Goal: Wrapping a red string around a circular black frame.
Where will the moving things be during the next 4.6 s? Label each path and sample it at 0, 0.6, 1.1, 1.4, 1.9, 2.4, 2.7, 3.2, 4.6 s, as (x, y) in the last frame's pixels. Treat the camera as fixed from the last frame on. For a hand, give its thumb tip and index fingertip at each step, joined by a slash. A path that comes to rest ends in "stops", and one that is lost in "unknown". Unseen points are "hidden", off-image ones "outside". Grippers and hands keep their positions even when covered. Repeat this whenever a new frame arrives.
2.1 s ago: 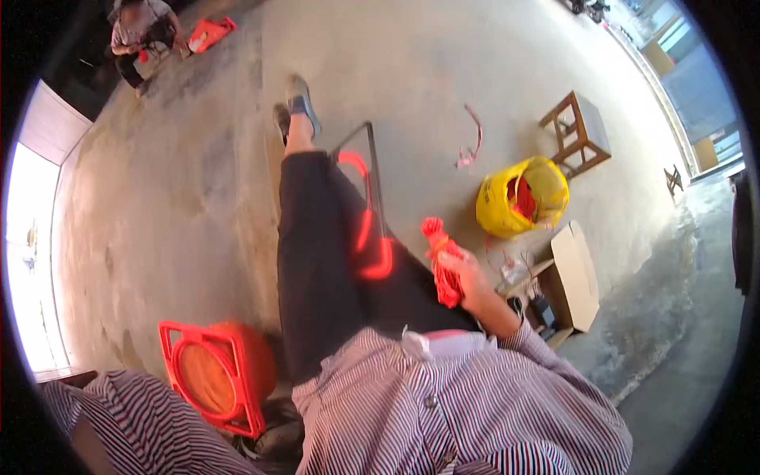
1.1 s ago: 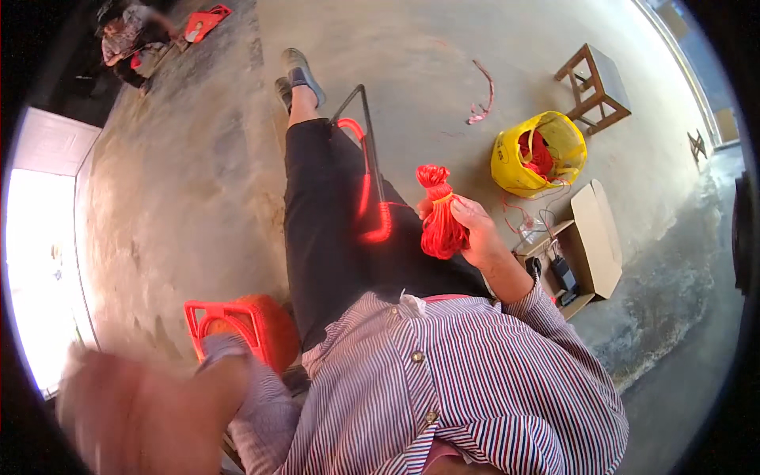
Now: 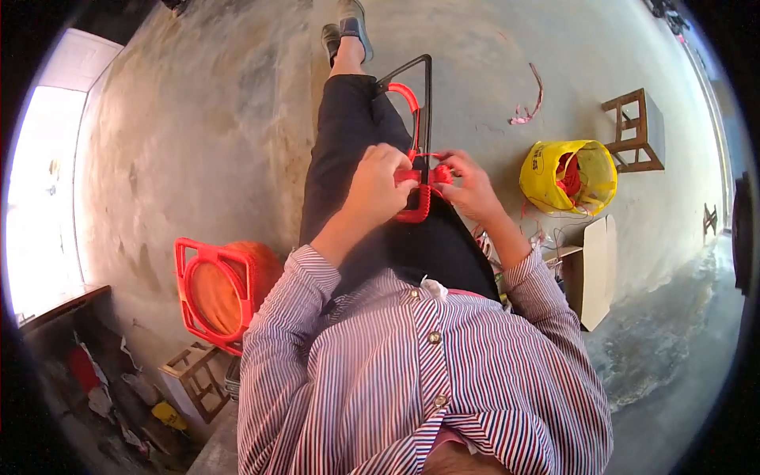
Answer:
red string bundle: (416, 177) (548, 208) (471, 238) (521, 237) (430, 176) (558, 191) (626, 262) (476, 231) (506, 140)
left hand: (406, 179)/(403, 166) (420, 181)/(421, 159) (420, 179)/(417, 156) (439, 166)/(435, 154) (398, 162)/(391, 165) (423, 155)/(421, 163) (419, 161)/(408, 147) (480, 237)/(480, 206) (419, 175)/(420, 159)
right hand: (437, 189)/(437, 168) (568, 184)/(551, 171) (477, 220)/(462, 217) (528, 238)/(501, 207) (421, 187)/(422, 163) (585, 175)/(558, 167) (645, 242)/(627, 238) (496, 220)/(469, 212) (552, 158)/(535, 143)

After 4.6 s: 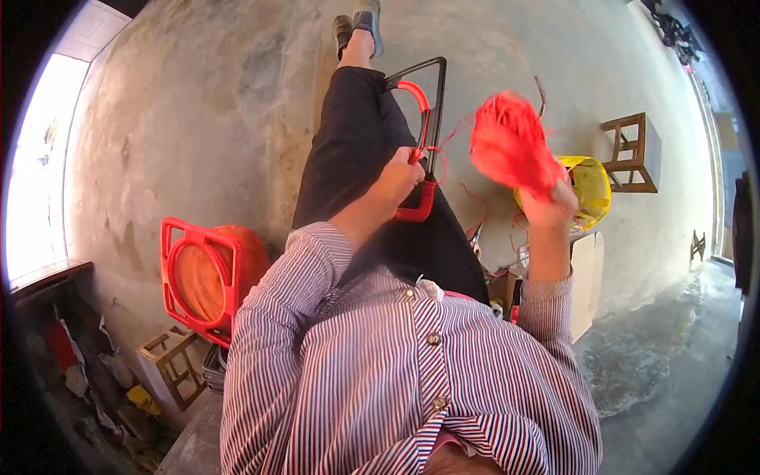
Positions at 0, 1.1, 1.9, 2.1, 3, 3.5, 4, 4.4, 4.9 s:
red string bundle: (514, 148) (443, 186) (566, 199) (576, 253) (490, 195) (389, 180) (481, 168) (597, 236) (478, 198)
left hand: (421, 175)/(423, 160) (408, 166)/(400, 165) (418, 156)/(418, 155) (423, 157)/(419, 146) (485, 221)/(485, 197) (376, 167)/(390, 157) (399, 159)/(400, 139) (416, 178)/(420, 162) (418, 184)/(424, 166)
right hand: (557, 171)/(542, 154) (436, 183)/(435, 175) (599, 171)/(577, 154) (612, 230)/(588, 231) (510, 198)/(481, 158) (453, 171)/(445, 162) (510, 177)/(501, 154) (617, 213)/(605, 200) (464, 196)/(464, 193)

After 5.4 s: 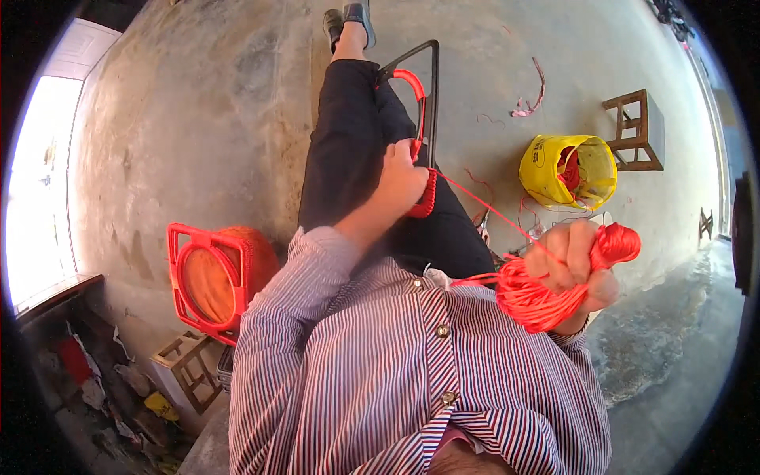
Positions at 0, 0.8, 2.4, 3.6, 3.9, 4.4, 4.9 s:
red string bundle: (560, 283) (408, 161) (513, 217) (423, 209) (427, 209) stops
black metal frame partly wrapped in red: (427, 126) (426, 125) (426, 120) (429, 109) stops
left hand: (420, 168)/(419, 145) (406, 144)/(399, 146) (422, 154)/(421, 138) (366, 161)/(365, 151) (367, 161)/(367, 153) (368, 161)/(367, 153) (257, 78)/(259, 72)
right hand: (595, 292)/(581, 273) (436, 186)/(442, 156) (510, 212)/(508, 208) (424, 197)/(409, 198) (427, 195)/(411, 197) (429, 193)/(411, 196) (435, 189)/(413, 193)

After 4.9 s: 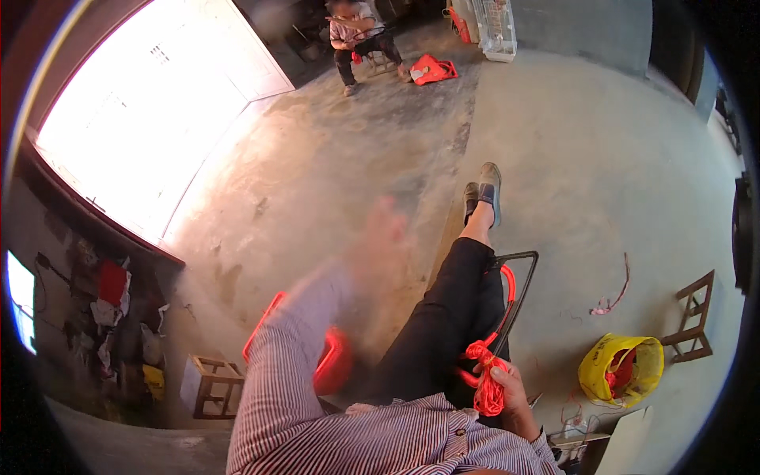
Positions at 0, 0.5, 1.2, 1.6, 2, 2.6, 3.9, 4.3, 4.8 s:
red string bundle: (487, 379) (488, 385) (491, 383) (490, 381) (491, 381) (491, 381) (457, 324) (481, 355) (616, 412)
black metal frame partly wrapped in red: (513, 309) (513, 309) (513, 309) (513, 309) (513, 309) (513, 309) (513, 309) (513, 309) (507, 323)
left hand: (402, 228)/(404, 221) (299, 73)/(272, 60) (440, 290)/(437, 271) (451, 307)/(440, 279) (452, 307)/(440, 279) (452, 307)/(440, 280) (459, 333)/(477, 324) (478, 361)/(483, 349) (491, 352)/(500, 340)
right hand: (495, 368)/(479, 365) (494, 373)/(479, 371) (497, 374)/(480, 371) (496, 372)/(479, 371) (496, 370)/(480, 369) (502, 365)/(482, 365) (527, 345)/(525, 350) (492, 369)/(501, 351) (637, 399)/(635, 381)

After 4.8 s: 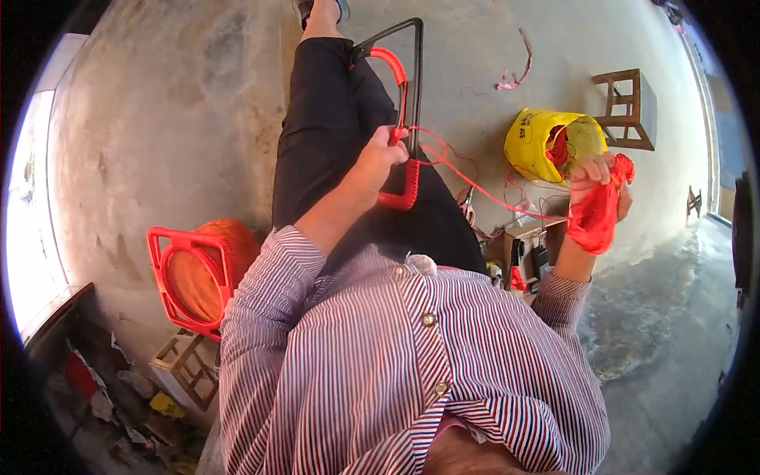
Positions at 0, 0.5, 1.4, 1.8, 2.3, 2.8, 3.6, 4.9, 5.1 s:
red string bundle: (598, 208) (466, 178) (429, 163) (408, 145) (610, 191) (558, 209) (389, 161) (458, 213) (489, 203)
left hand: (405, 155)/(409, 137) (407, 156)/(412, 136) (389, 139)/(380, 142) (402, 140)/(399, 131) (402, 121)/(400, 120) (411, 144)/(399, 121) (385, 162)/(385, 143) (405, 149)/(410, 137) (408, 150)/(406, 126)
right hand: (621, 194)/(611, 170) (453, 174)/(452, 174) (437, 171)/(433, 152) (417, 169)/(424, 131) (627, 170)/(611, 167) (569, 198)/(554, 189) (416, 166)/(411, 148) (446, 207)/(447, 207) (485, 195)/(475, 189)

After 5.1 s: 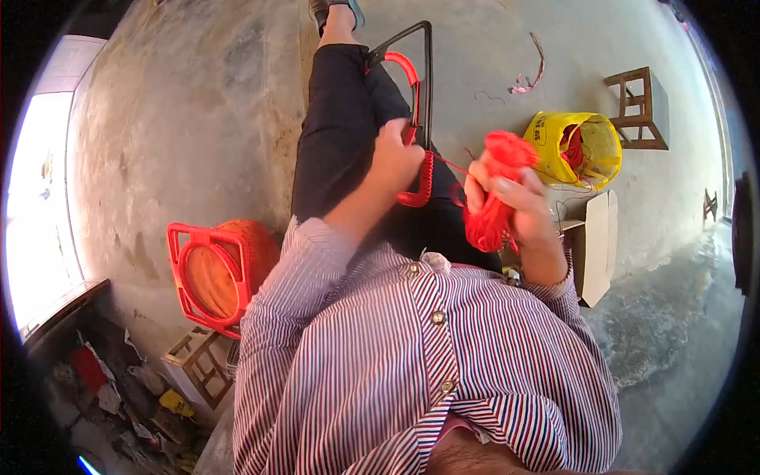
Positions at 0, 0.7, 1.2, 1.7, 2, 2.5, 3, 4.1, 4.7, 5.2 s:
red string bundle: (498, 192) (415, 149) (433, 144) (597, 211) (586, 229) (468, 170) (388, 158) (476, 155) (533, 193) (437, 165)
left hand: (422, 149)/(419, 126) (397, 140)/(388, 133) (408, 112)/(411, 116) (417, 128)/(415, 121) (423, 133)/(419, 125) (467, 165)/(470, 150) (362, 152)/(373, 133) (419, 151)/(428, 136) (412, 143)/(412, 127) (401, 145)/(389, 156)
right hand: (493, 183)/(484, 180) (421, 159)/(422, 140) (431, 152)/(430, 126) (627, 168)/(605, 175) (607, 196)/(586, 200) (492, 168)/(457, 148) (449, 158)/(443, 148) (477, 158)/(465, 140) (537, 216)/(521, 185) (444, 171)/(444, 161)

